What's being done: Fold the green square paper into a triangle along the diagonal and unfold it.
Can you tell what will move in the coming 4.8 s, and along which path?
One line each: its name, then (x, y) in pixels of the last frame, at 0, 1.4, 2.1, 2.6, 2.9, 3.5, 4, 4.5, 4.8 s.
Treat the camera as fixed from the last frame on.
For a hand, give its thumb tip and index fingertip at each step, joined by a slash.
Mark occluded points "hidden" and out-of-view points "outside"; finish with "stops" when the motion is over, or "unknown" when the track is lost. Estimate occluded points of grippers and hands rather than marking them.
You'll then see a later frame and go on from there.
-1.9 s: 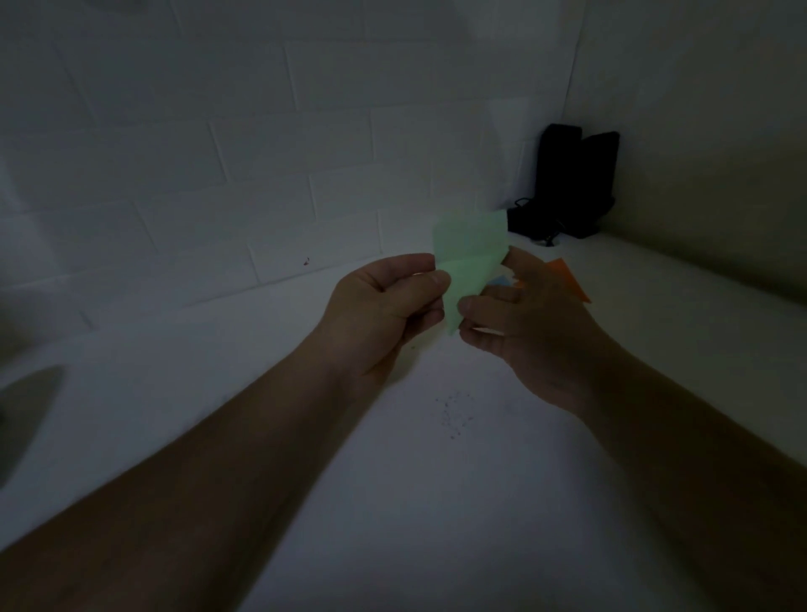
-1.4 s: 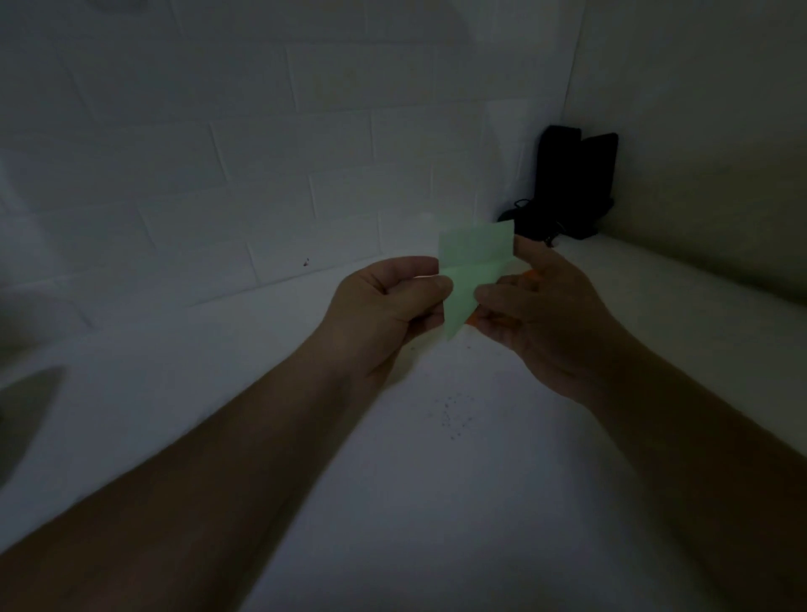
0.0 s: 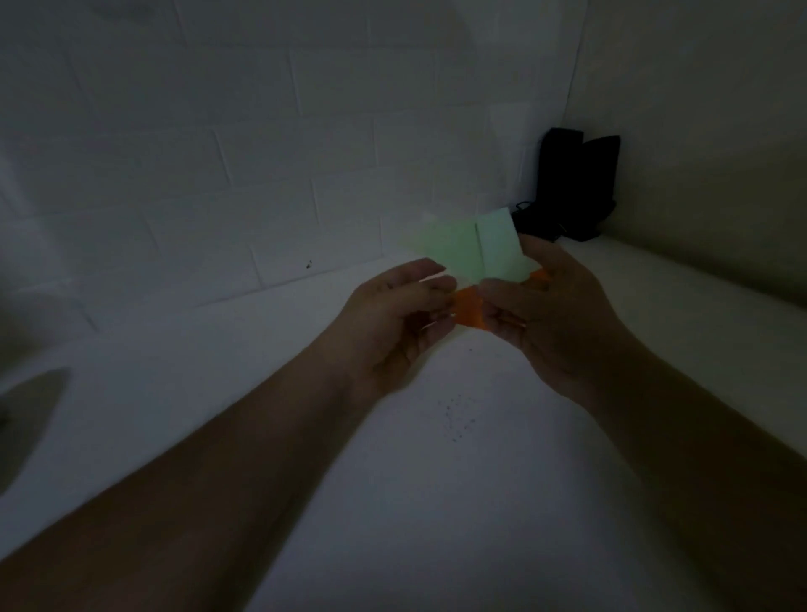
green square paper: (477, 249) (477, 260) (448, 307) (456, 301) (456, 294) (461, 278) (470, 259) (475, 266) (473, 265)
left hand: (440, 301)/(447, 280) (419, 276)/(427, 273) (431, 298)/(452, 285) (436, 288)/(450, 280) (428, 300)/(448, 275) (428, 284)/(442, 259) (446, 287)/(452, 285) (436, 310)/(458, 292) (454, 313)/(456, 307)
right hand: (480, 284)/(490, 240) (481, 293)/(502, 236) (473, 284)/(480, 241) (487, 303)/(465, 295) (462, 329)/(463, 309) (462, 316)/(469, 301) (485, 276)/(488, 275) (495, 275)/(505, 254) (490, 275)/(512, 237)

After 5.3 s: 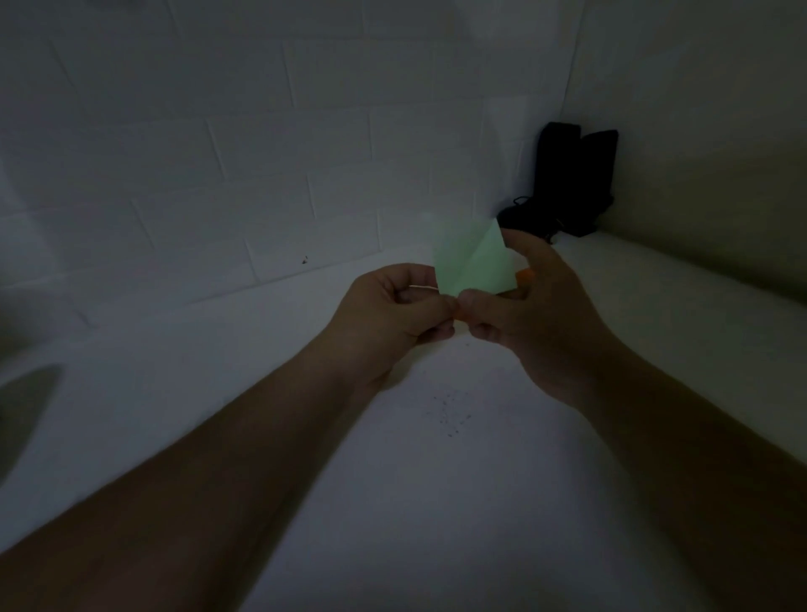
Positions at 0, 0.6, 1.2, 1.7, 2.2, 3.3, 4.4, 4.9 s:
green square paper: (473, 259) (467, 262) (446, 318) (449, 347) (444, 339) (458, 332) (438, 304) (449, 311)
left hand: (449, 307)/(451, 292) (439, 306)/(446, 297) (423, 300)/(433, 283) (455, 310)/(451, 304) (447, 299)/(447, 296) (460, 343)/(469, 294) (439, 312)/(445, 281) (438, 283)/(458, 286)
right hand: (458, 295)/(490, 234) (477, 289)/(504, 229) (453, 313)/(460, 250) (483, 335)/(453, 304) (464, 350)/(446, 284) (466, 323)/(466, 286) (466, 330)/(455, 311) (469, 305)/(473, 288)

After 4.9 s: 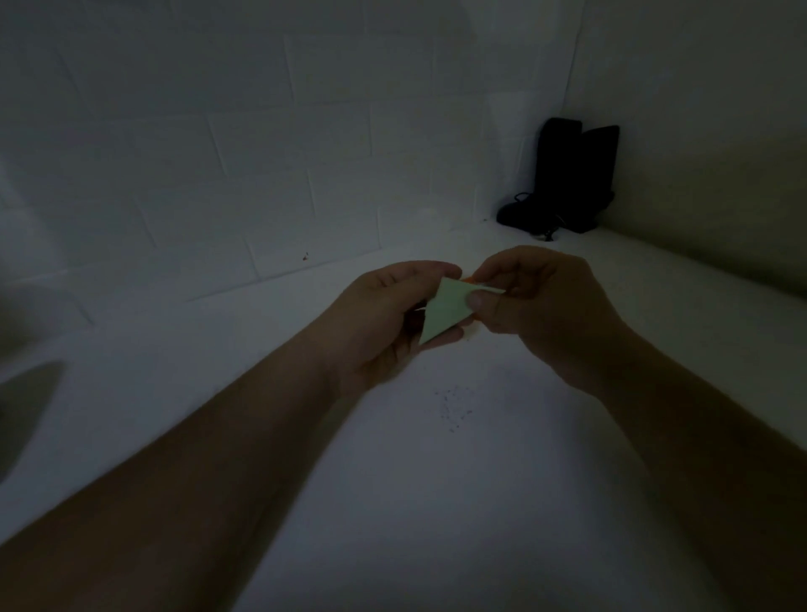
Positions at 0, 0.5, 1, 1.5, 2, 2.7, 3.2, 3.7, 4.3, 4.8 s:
green square paper: (450, 307) (452, 297) (459, 304) (468, 311) (475, 317) (472, 318) (471, 314) (472, 308) (463, 275) (459, 272)
left hand: (439, 279)/(459, 282) (439, 293)/(444, 271) (442, 289)/(447, 277) (440, 301)/(446, 293) (441, 311)/(446, 304) (440, 310)/(448, 304) (439, 307)/(447, 301) (444, 303)/(450, 295) (434, 288)/(436, 279) (426, 283)/(430, 271)
right hand: (470, 300)/(474, 283) (477, 288)/(482, 274) (484, 287)/(487, 277) (480, 281)/(481, 259) (474, 289)/(483, 252) (488, 282)/(490, 234) (492, 283)/(513, 224) (469, 303)/(501, 239) (461, 308)/(486, 244) (465, 322)/(483, 248)

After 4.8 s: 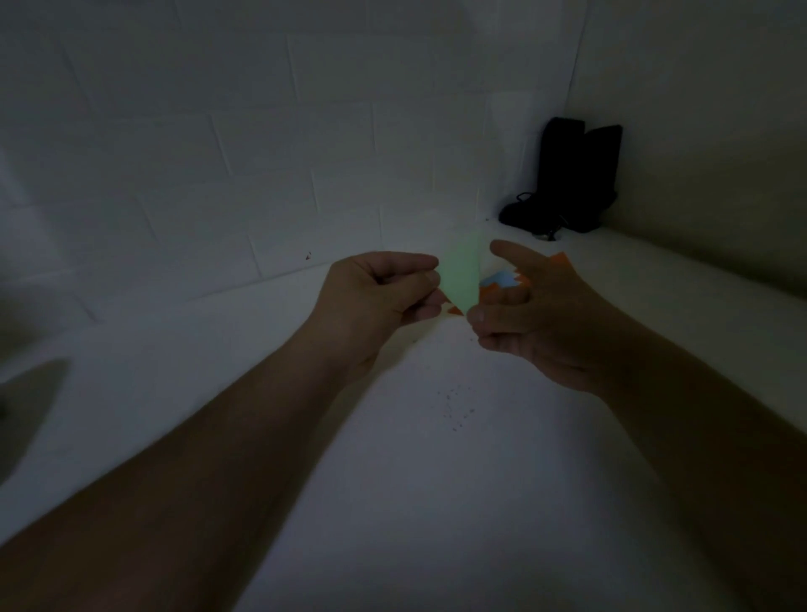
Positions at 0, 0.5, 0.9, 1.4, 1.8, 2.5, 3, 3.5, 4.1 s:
green square paper: (462, 271) (472, 299) (472, 310) (472, 311) (473, 310) (475, 318) (453, 340) (456, 338) (460, 324)
left hand: (429, 282)/(433, 271) (441, 298)/(447, 292) (442, 306)/(448, 298) (443, 306)/(450, 299) (442, 307)/(449, 300) (444, 310)/(452, 303) (443, 310)/(454, 308) (452, 309)/(458, 318) (444, 296)/(448, 306)
right hand: (467, 322)/(485, 247) (474, 307)/(487, 241) (481, 298)/(490, 238) (487, 289)/(504, 231) (490, 282)/(515, 225) (502, 278)/(519, 223) (463, 316)/(469, 321) (466, 314)/(469, 321) (475, 307)/(479, 310)

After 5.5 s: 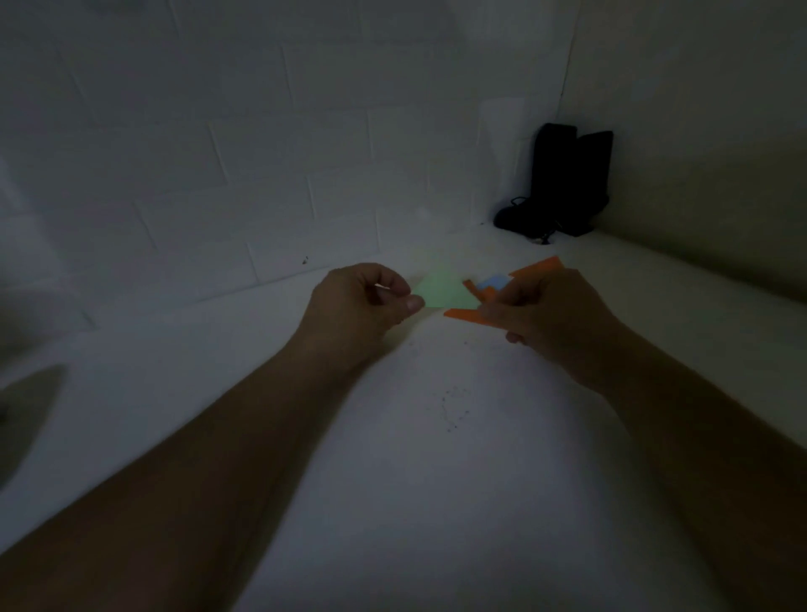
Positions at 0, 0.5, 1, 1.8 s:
green square paper: (444, 290) (438, 290) (446, 303) (445, 308)
right hand: (481, 305)/(488, 314) (476, 299)/(481, 310) (484, 310)/(508, 334) (466, 318)/(474, 319)

